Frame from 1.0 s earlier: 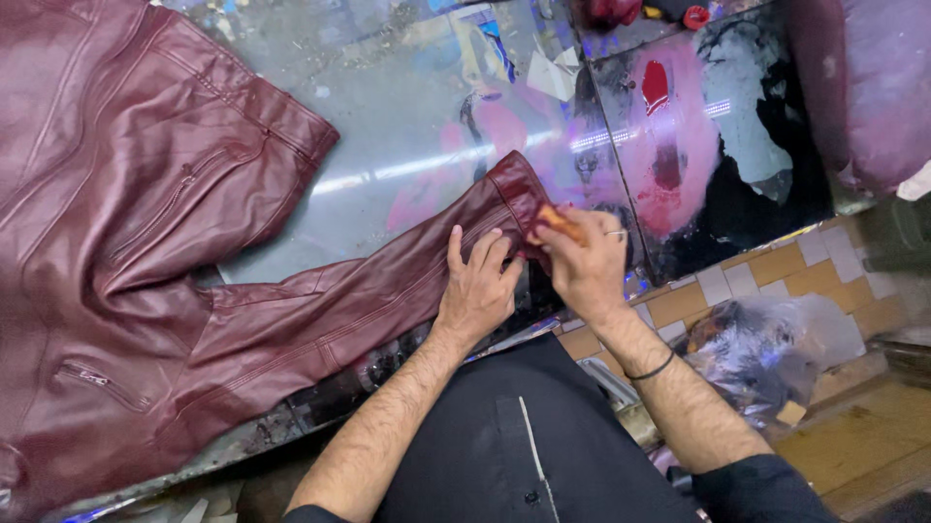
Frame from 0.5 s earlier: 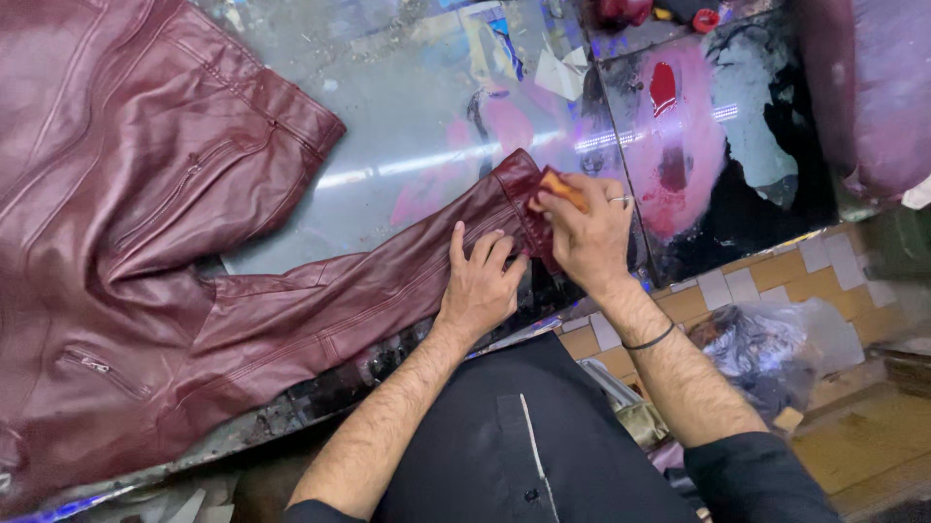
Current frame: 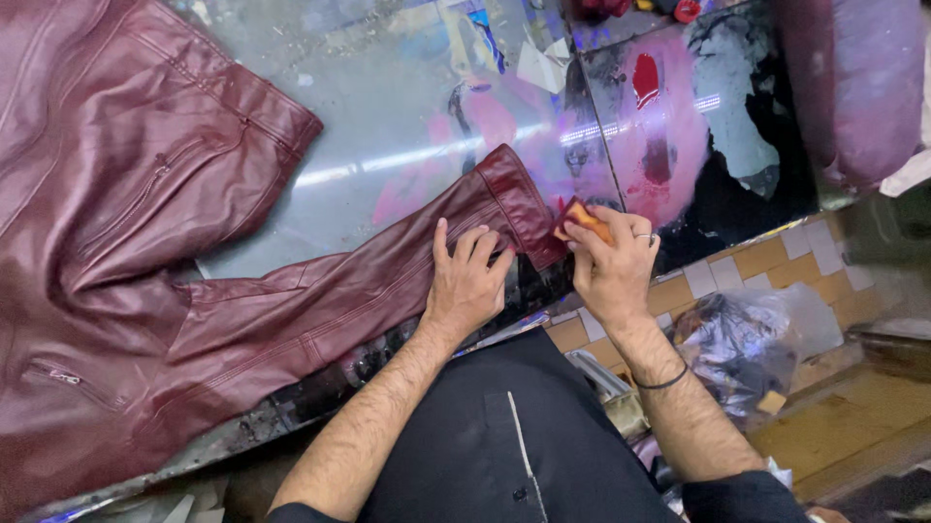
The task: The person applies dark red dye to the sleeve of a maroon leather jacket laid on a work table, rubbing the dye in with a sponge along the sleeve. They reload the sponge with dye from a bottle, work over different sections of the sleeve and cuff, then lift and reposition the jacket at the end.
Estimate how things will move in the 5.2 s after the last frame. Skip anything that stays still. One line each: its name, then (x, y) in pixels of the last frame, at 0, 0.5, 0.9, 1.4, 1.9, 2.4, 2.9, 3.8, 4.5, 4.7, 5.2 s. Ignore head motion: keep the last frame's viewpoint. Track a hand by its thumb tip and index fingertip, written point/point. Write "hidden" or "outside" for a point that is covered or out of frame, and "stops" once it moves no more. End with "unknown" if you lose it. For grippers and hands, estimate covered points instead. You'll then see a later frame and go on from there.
orange sponge stained with red dye: (580, 221) (567, 267) (592, 249) (580, 224) (577, 226) (535, 181) (548, 166) (504, 195) (561, 222) (557, 195) (689, 130)
maroon leather jacket: (116, 247) (115, 248) (114, 253) (116, 250) (109, 245) (100, 248) (99, 259) (84, 268) (82, 269) (81, 267) (79, 248)
left hand: (500, 275)/(507, 250) (501, 276)/(508, 252) (498, 276)/(508, 252) (498, 276)/(508, 251) (495, 276)/(506, 251) (493, 276)/(507, 252) (490, 237)/(480, 207) (490, 239)/(477, 207) (492, 238)/(479, 206) (490, 240)/(477, 207) (456, 281)/(450, 254)
right hand: (567, 253)/(554, 239) (565, 288)/(551, 268) (577, 273)/(568, 254) (569, 252)/(559, 238) (563, 250)/(554, 242) (551, 194)/(538, 188) (553, 200)/(538, 194) (528, 193)/(507, 191) (560, 242)/(551, 232) (543, 226)/(537, 215) (658, 154)/(692, 130)

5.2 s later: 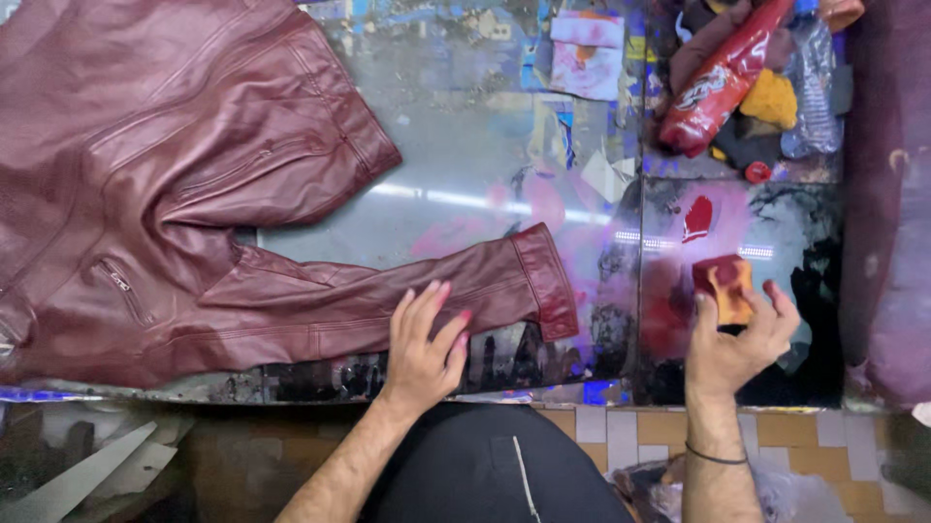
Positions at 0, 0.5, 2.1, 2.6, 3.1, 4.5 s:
orange sponge stained with red dye: (724, 288) (709, 301) stops
maroon leather jacket: (182, 196) (182, 196) (208, 134) (157, 97) (136, 128) (144, 97)
left hand: (460, 340)/(463, 315) (391, 354)/(374, 333) (225, 285)/(257, 279) (251, 217)/(291, 228) (151, 175)/(203, 198) (71, 218)/(64, 203)
right hand: (691, 297)/(729, 288) (582, 99)/(597, 61) outside outside outside (519, 304)/(555, 283)

